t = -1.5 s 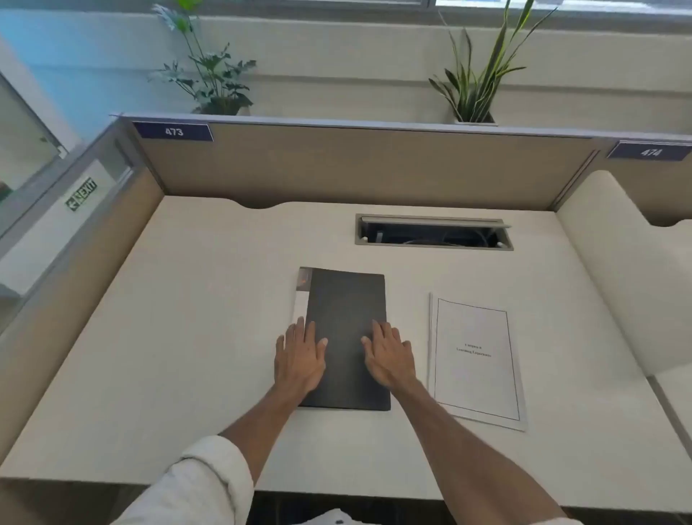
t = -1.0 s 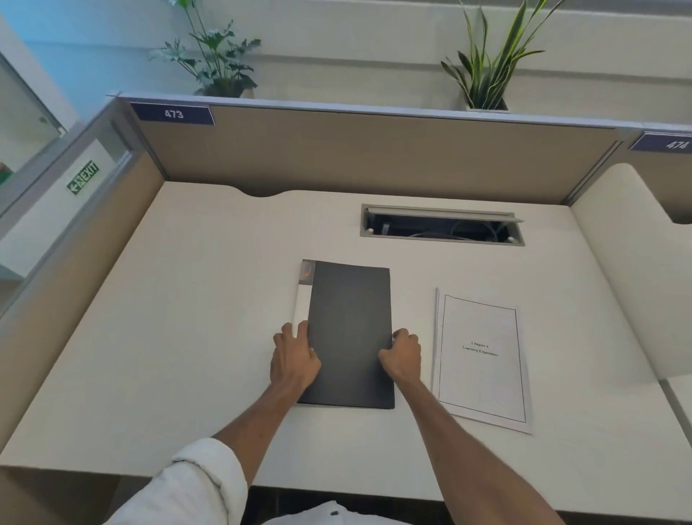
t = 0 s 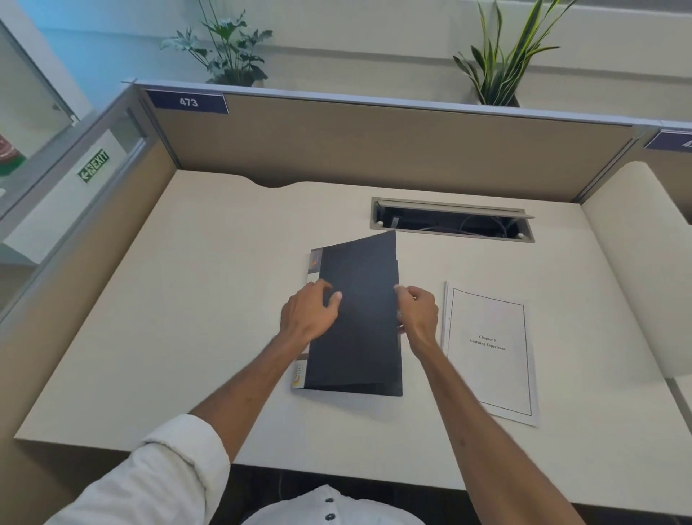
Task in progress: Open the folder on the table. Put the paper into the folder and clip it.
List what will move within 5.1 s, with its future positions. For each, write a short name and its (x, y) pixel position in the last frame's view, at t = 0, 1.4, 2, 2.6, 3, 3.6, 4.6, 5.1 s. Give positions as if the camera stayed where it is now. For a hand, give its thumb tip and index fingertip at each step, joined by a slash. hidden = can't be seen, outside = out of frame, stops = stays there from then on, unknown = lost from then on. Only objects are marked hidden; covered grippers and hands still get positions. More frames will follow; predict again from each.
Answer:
dark gray clip folder: (353, 318) (300, 318) stops
left hand: (339, 291)/(329, 286) (228, 299)/(205, 272) (256, 308)/(236, 281) (312, 325)/(305, 290) (313, 325)/(304, 291) (309, 315)/(318, 301) (311, 291)/(315, 274) (328, 290)/(330, 270)
right hand: (399, 289)/(399, 308) (290, 350)/(295, 319) (292, 342)/(298, 308) (346, 330)/(357, 301) (348, 329)/(359, 302) (348, 330)/(359, 303) (349, 330)/(359, 303) (356, 323)/(364, 299)

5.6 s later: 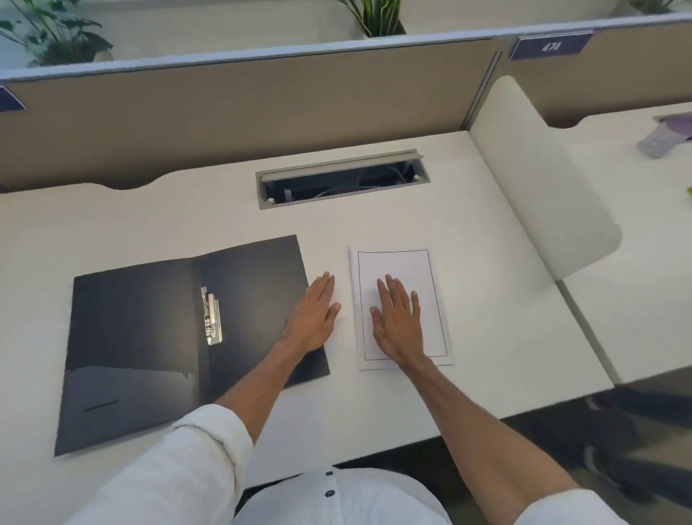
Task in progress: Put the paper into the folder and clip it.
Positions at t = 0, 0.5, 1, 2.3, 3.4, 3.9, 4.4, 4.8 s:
stack of white printed paper: (400, 305) (398, 306) (402, 305) (278, 305) (262, 316) stops
left hand: (334, 302)/(328, 277) (367, 311)/(355, 297) (366, 313)/(356, 303) (226, 342)/(234, 330) (204, 356)/(214, 348) (210, 358)/(216, 346) (211, 362)/(218, 361) (218, 365)/(217, 353)
right hand: (379, 307)/(382, 282) (437, 310)/(445, 305) (435, 306)/(442, 303) (316, 297)/(312, 302) (290, 305)/(306, 296) (301, 307)/(306, 298) (306, 305)/(303, 299) (307, 303)/(305, 298)

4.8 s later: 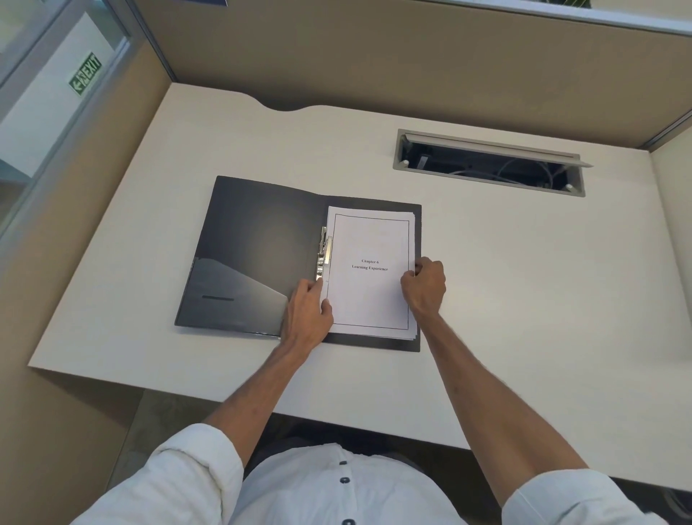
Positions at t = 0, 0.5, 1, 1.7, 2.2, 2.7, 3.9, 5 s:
left hand: (321, 303)/(322, 291) (354, 336)/(351, 279) (356, 333)/(349, 279) (344, 304)/(324, 268) (327, 296)/(318, 285) (334, 307)/(320, 288) (390, 336)/(393, 285) (384, 326)/(384, 287)
right hand: (418, 278)/(415, 271) (389, 233)/(383, 217) (375, 216)/(368, 211) (394, 221)/(391, 213) (420, 267)/(417, 259) (419, 266)/(415, 256) (417, 219)/(405, 213) (423, 222)/(415, 208)

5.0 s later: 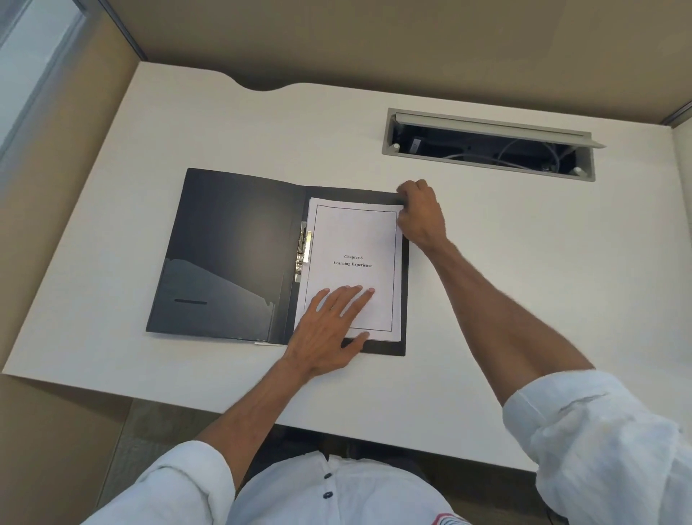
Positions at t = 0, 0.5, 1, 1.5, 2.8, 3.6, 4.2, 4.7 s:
left hand: (367, 331)/(367, 289) (292, 304)/(292, 297) (298, 309)/(301, 307) (287, 287)/(281, 273) (294, 236)/(301, 221) (292, 264)/(296, 257) (299, 274)/(279, 238) (292, 273)/(278, 238)
right hand: (413, 215)/(404, 200) (411, 293)/(404, 286) (406, 305)/(401, 302) (374, 285)/(374, 256) (343, 289)/(345, 248) stops

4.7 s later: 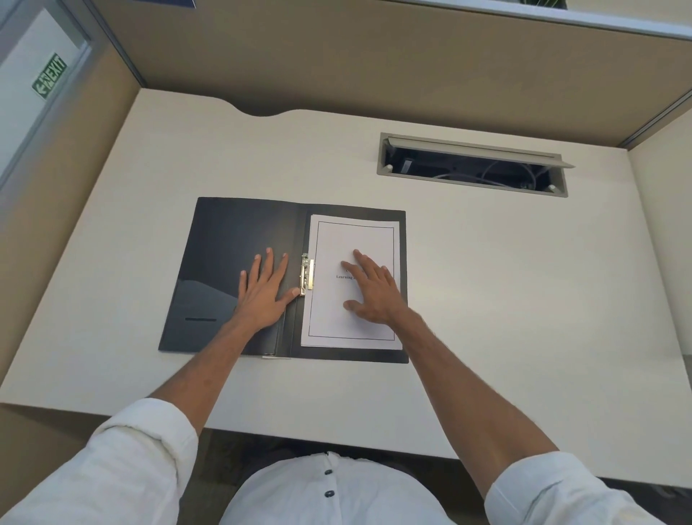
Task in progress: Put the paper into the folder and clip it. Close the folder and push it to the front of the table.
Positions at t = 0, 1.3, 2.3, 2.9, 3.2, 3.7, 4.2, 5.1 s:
dark gray clip folder: (295, 277) (285, 281) (363, 285) (357, 283) (355, 282) (335, 257) (317, 194) (326, 169)
left hand: (297, 287)/(282, 254) (160, 235)/(183, 225) (347, 315)/(345, 284) (314, 296)/(298, 278) (312, 288)/(302, 283) (287, 261)/(283, 251) (271, 200)/(266, 191) (279, 174)/(273, 172)
right hand: (348, 302)/(347, 262) (264, 294)/(263, 258) (408, 299)/(416, 274) (385, 318)/(394, 289) (372, 316)/(390, 287) (392, 272)/(389, 267) (369, 204)/(367, 202) (368, 175)/(375, 172)

